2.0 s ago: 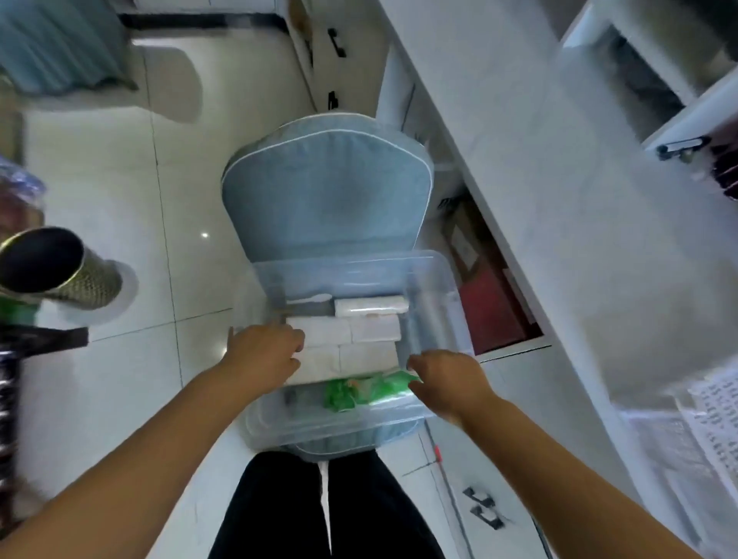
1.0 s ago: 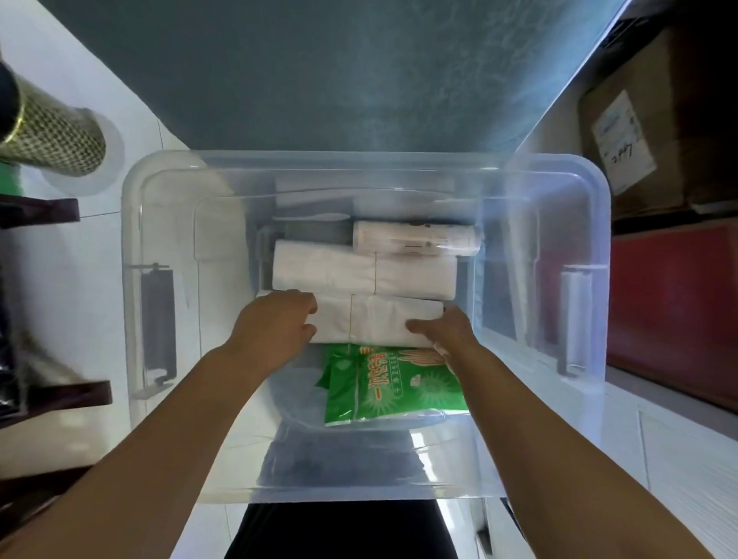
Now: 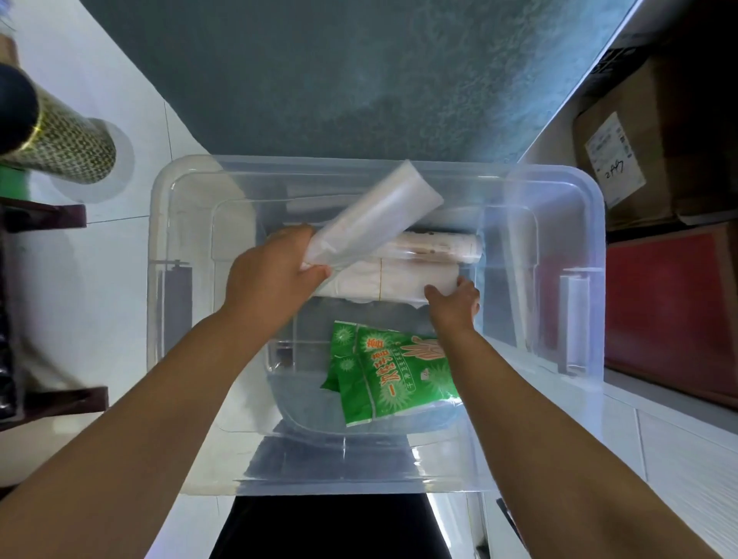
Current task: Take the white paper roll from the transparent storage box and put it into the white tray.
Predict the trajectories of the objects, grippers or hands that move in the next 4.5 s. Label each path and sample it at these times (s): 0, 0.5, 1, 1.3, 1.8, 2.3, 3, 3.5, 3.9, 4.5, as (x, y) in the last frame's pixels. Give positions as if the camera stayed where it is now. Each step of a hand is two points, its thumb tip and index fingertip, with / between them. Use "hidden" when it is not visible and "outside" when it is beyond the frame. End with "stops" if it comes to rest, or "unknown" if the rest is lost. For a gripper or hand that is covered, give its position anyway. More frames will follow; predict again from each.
folded white bag roll with rubber band: (337, 244) (334, 228) (338, 226) (347, 206) hidden hidden outside outside stops
folded white bag roll with rubber band: (378, 281) (361, 286) (361, 306) (455, 330) hidden hidden hidden hidden hidden outside
left hand: (329, 265)/(317, 245) (328, 248)/(311, 235) (321, 249)/(308, 234) (307, 254)/(283, 232) unknown
right hand: (426, 286)/(455, 281) (379, 300)/(393, 268) (404, 311)/(391, 291) (530, 381)/(535, 366) unknown

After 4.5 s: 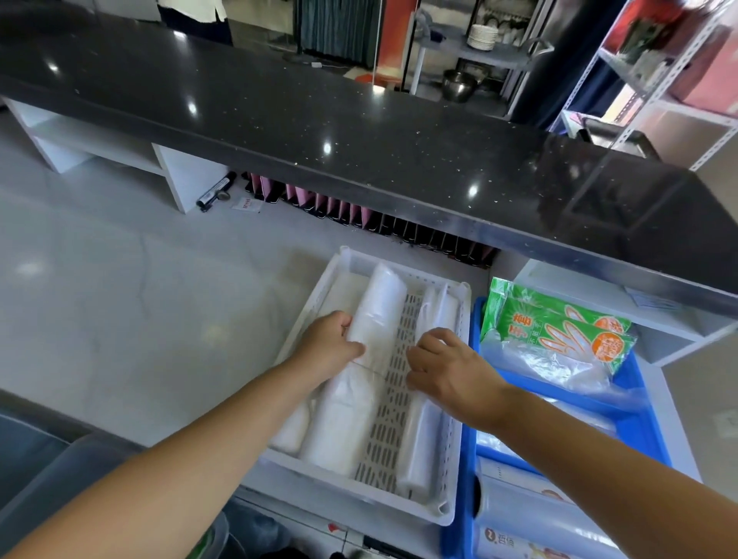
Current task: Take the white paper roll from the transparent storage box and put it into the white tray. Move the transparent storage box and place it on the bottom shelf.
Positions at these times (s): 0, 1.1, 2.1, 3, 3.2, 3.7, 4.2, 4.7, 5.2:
folded white bag roll with rubber band: (359, 369) (365, 372) (369, 358) (369, 358) (369, 358) (369, 358) (369, 358) (369, 358) hidden
loose folded white bag bundle: (427, 392) (413, 377) (413, 377) (413, 377) (413, 377) (413, 377) (413, 377) (413, 377) hidden
transparent storage box: (104, 507) (104, 507) (104, 507) outside outside outside outside hidden hidden
left hand: (364, 351)/(357, 335) (354, 375)/(366, 330) outside/(100, 550) outside outside outside outside outside outside
right hand: (431, 369)/(421, 382) (412, 397)/(382, 364) outside outside outside outside outside outside unknown

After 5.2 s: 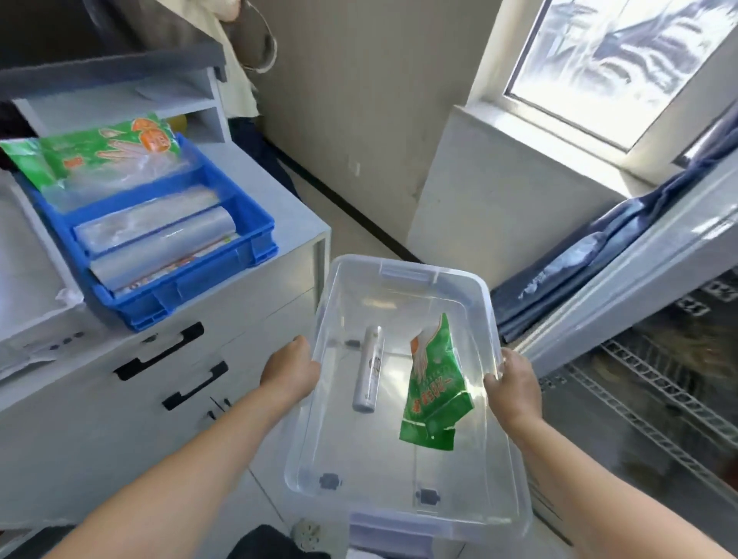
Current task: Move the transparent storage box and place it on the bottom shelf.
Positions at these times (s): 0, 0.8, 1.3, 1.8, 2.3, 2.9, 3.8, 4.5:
transparent storage box: (406, 398) (434, 239) (384, 171) (338, 126) (282, 82) (193, 47) (62, 16) outside
left hand: (306, 360)/(302, 361) (370, 220)/(369, 220) (326, 162)/(328, 158) (288, 120)/(287, 122) (239, 82)/(236, 83) (151, 47)/(149, 48) (24, 17)/(15, 19) outside
right hand: (492, 376)/(496, 355) (494, 220)/(494, 212) (428, 149)/(431, 139) (371, 105)/(371, 96) (306, 67)/(308, 67) (222, 40)/(223, 40) (94, 10)/(92, 9) outside

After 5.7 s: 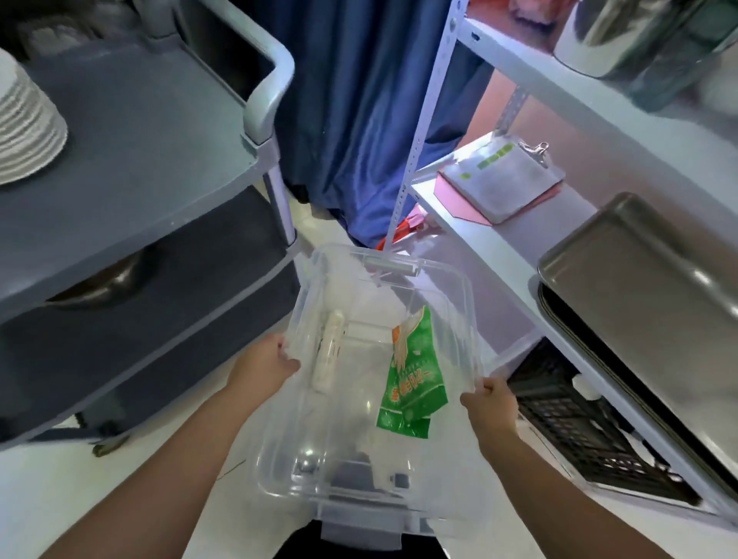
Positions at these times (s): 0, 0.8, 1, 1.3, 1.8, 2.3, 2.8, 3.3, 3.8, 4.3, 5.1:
transparent storage box: (375, 386) (398, 300) (407, 288) (418, 284) (422, 276) (423, 275) (422, 272) (415, 269) (416, 269) (422, 266) (442, 257)
transparent box lid: (473, 294) (473, 294) (473, 294) (473, 294) (473, 294) (505, 327) (474, 311) (429, 295) (422, 281) (424, 278) (445, 260)
left hand: (295, 362)/(287, 353) (365, 259)/(364, 251) (375, 250)/(382, 242) (380, 246)/(390, 237) (363, 257)/(365, 257) (357, 271)/(363, 264) (356, 270)/(365, 259) (355, 254)/(361, 255) (353, 260)/(355, 258) (364, 259)/(359, 260) (411, 235)/(408, 233)
right hand: (465, 399)/(473, 385) (453, 341)/(462, 333) (454, 332)/(464, 327) (458, 320)/(470, 316) (464, 308)/(474, 313) (516, 336)/(506, 340) (440, 311)/(448, 318) (358, 274)/(373, 275) (366, 284)/(376, 278) (443, 333)/(438, 332) (466, 297)/(472, 300)

